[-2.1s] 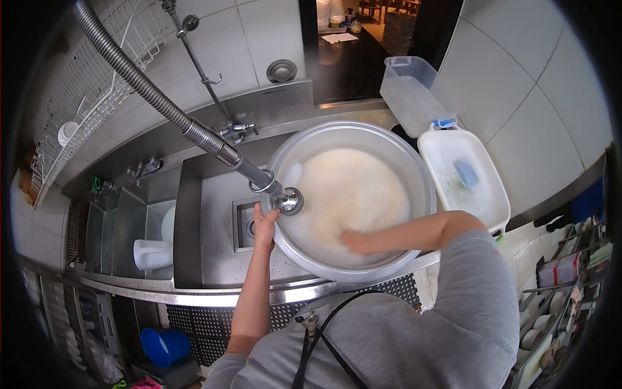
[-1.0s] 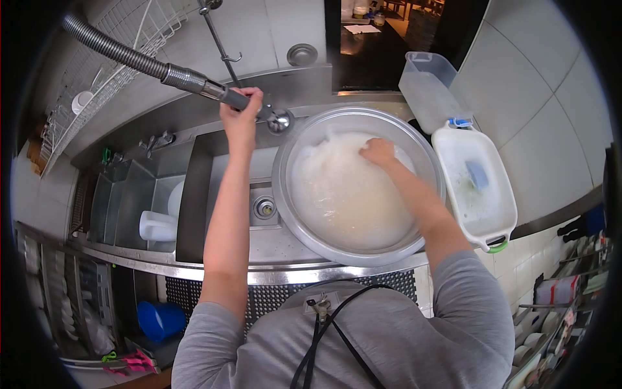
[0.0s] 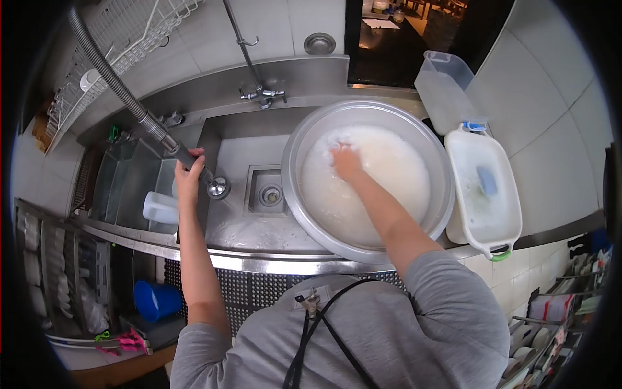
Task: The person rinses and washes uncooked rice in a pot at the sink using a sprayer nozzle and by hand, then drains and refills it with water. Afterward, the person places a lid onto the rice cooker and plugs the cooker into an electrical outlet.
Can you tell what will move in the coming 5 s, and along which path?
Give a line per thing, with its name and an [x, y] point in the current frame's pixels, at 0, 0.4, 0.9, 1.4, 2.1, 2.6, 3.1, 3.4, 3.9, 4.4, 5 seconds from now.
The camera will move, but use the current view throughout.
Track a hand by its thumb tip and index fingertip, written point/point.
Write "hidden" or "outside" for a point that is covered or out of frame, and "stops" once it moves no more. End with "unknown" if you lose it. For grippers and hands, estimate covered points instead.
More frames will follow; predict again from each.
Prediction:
large metal pot of rice: [367, 180] [367, 180] [369, 180] [378, 182] [397, 192] [394, 188] [395, 188] [394, 186] [393, 184] [391, 185] [367, 215]
sprayer nozzle on metal hose: [195, 166] [202, 152] [200, 164] stops
left hand: [201, 157]/[198, 153] [208, 142]/[182, 138] [293, 162]/[281, 153] [297, 177]/[296, 169] [307, 223]/[308, 214] [308, 224]/[309, 215] [306, 223]/[307, 217] [305, 222]/[308, 216] [305, 222]/[307, 217] [304, 223]/[307, 218] [274, 207]/[279, 197]
right hand: [331, 158]/[336, 145] [380, 93]/[378, 94] [450, 213]/[458, 208] [462, 204]/[461, 198] [488, 172]/[495, 163] [486, 160]/[494, 152] [481, 156]/[482, 148] [479, 148]/[480, 141] [475, 144]/[474, 136] [474, 144]/[473, 137] [461, 241]/[456, 233]

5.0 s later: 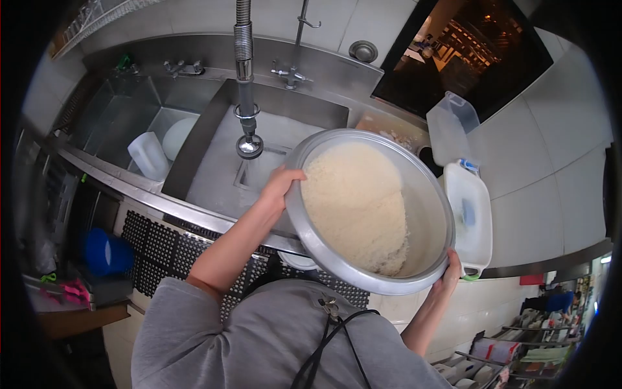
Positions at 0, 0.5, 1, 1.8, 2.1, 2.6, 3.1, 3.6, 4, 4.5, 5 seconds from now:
large metal pot of rice: [370, 211] [313, 266] [179, 248] [138, 213] [148, 202] [149, 200] [143, 205] [141, 209] stops
sprayer nozzle on metal hose: [247, 112] [247, 112] [247, 112] [247, 112] [247, 112] [211, 59] [114, 113] [62, 142] [50, 180] [63, 174] [98, 193]
left hand: [306, 175]/[307, 168] [208, 265]/[204, 249] [123, 290]/[120, 279] [111, 259]/[106, 254] [116, 261]/[108, 254] stops
right hand: [453, 248]/[448, 242] [414, 251]/[408, 240] [265, 221]/[269, 201] [211, 204]/[219, 191] [245, 110]/[266, 86] [203, 24]/[211, 26] [118, 50]/[131, 60] [56, 91]/[67, 96] [36, 120]/[48, 128] [51, 119]/[62, 126] [78, 134]/[94, 141]

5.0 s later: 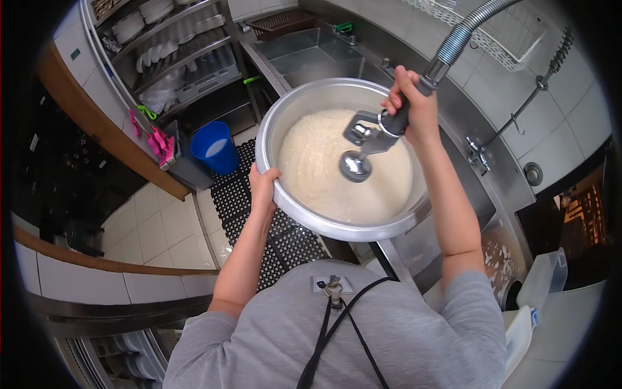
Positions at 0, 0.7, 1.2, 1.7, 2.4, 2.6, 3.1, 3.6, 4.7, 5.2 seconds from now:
sprayer nozzle on metal hose: [387, 126] [371, 62] [362, 94] [424, 116] [442, 136] stops
right hand: [397, 69]/[403, 89] [380, 24]/[378, 37] [365, 36]/[373, 57] [425, 79]/[425, 89] [320, 104]/[320, 89] [301, 152]/[297, 135] [357, 194]/[349, 181] [298, 121]/[300, 119] [307, 195]/[293, 170] [352, 220]/[340, 206]

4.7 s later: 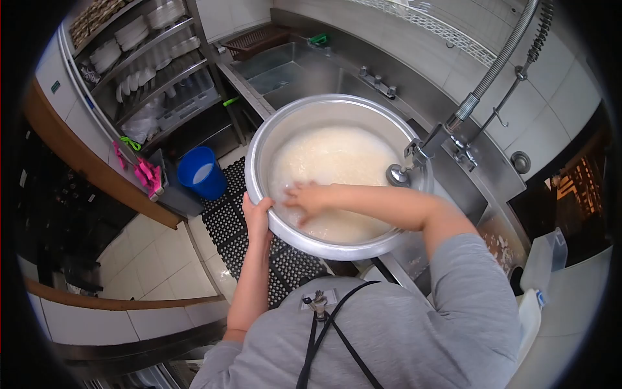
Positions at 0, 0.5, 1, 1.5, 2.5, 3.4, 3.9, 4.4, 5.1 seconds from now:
sprayer nozzle on metal hose: [430, 145] [430, 145] [430, 145] [423, 145] [428, 158] [433, 160] stops
right hand: [302, 218]/[284, 195] [350, 237]/[336, 225] [350, 161]/[344, 161] [438, 96]/[454, 93] [454, 96]/[460, 103] [460, 99]/[465, 107] [462, 100]/[467, 110] [466, 104]/[472, 112] [470, 107]/[474, 115]

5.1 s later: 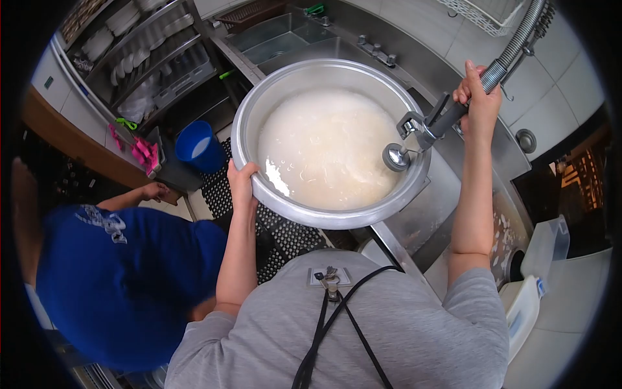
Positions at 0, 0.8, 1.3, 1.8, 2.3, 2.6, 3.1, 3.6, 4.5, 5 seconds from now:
sprayer nozzle on metal hose: [432, 127] [423, 106] [391, 121] [424, 119] [401, 107] [383, 92] [406, 127] [428, 128] [434, 130] [434, 129]
right hand: [469, 64]/[475, 74] [450, 45]/[458, 55] [429, 33]/[436, 45] [449, 50]/[458, 60] [431, 34]/[440, 45] [416, 19]/[426, 30] [445, 43]/[451, 54] [460, 57]/[467, 67] [472, 66]/[477, 77] [473, 66]/[479, 79]

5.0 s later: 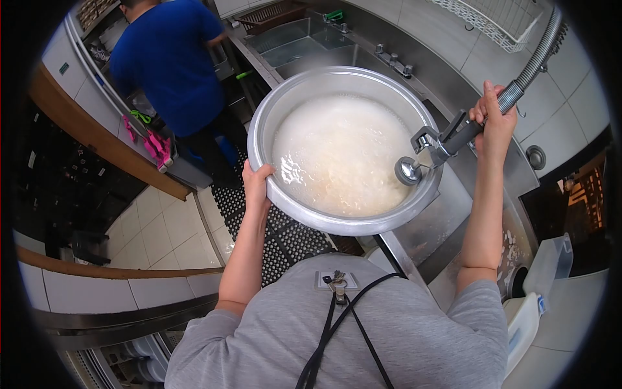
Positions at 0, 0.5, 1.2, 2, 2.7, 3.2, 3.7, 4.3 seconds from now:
sprayer nozzle on metal hose: [448, 143] [448, 144] [447, 144] [420, 132] [432, 135] [439, 137] stops
right hand: [488, 83]/[493, 96] [489, 84]/[493, 97] [485, 82]/[490, 92] [458, 58]/[465, 67] unknown

